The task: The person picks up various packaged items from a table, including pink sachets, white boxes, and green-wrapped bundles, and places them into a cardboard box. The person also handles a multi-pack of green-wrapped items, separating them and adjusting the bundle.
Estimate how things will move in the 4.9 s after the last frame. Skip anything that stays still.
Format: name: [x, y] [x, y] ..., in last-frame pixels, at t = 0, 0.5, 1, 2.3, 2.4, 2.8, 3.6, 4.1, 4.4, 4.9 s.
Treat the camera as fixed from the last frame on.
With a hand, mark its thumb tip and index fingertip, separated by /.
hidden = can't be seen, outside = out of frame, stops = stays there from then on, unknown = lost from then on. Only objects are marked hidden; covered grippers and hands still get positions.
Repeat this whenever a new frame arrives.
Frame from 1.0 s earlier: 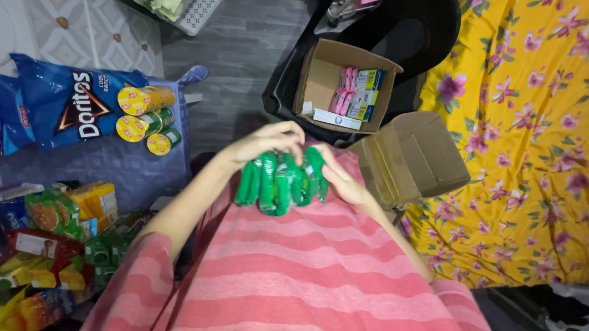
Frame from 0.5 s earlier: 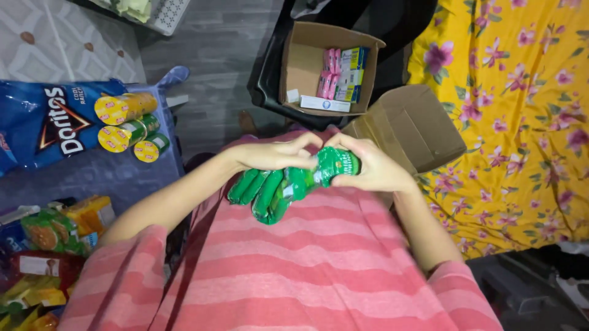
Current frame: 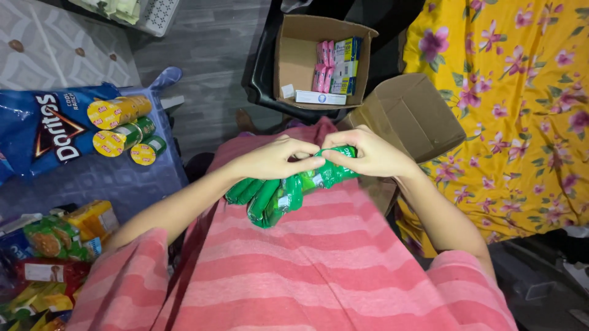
left hand: [319, 163]/[311, 166] [313, 157]/[304, 161] [321, 180]/[321, 177] [315, 165]/[310, 164] [316, 168]/[312, 166] [321, 182]/[321, 180] [319, 171]/[310, 171] [326, 180]/[321, 179] [325, 178]/[322, 177] [324, 170]/[316, 170]
right hand: [327, 157]/[326, 159] [321, 150]/[320, 157] [330, 174]/[331, 172] [325, 157]/[321, 164] [324, 165]/[323, 167] [331, 178]/[336, 175] [328, 167]/[328, 171] [334, 178]/[332, 172] [331, 173]/[334, 173] [329, 159]/[327, 167]

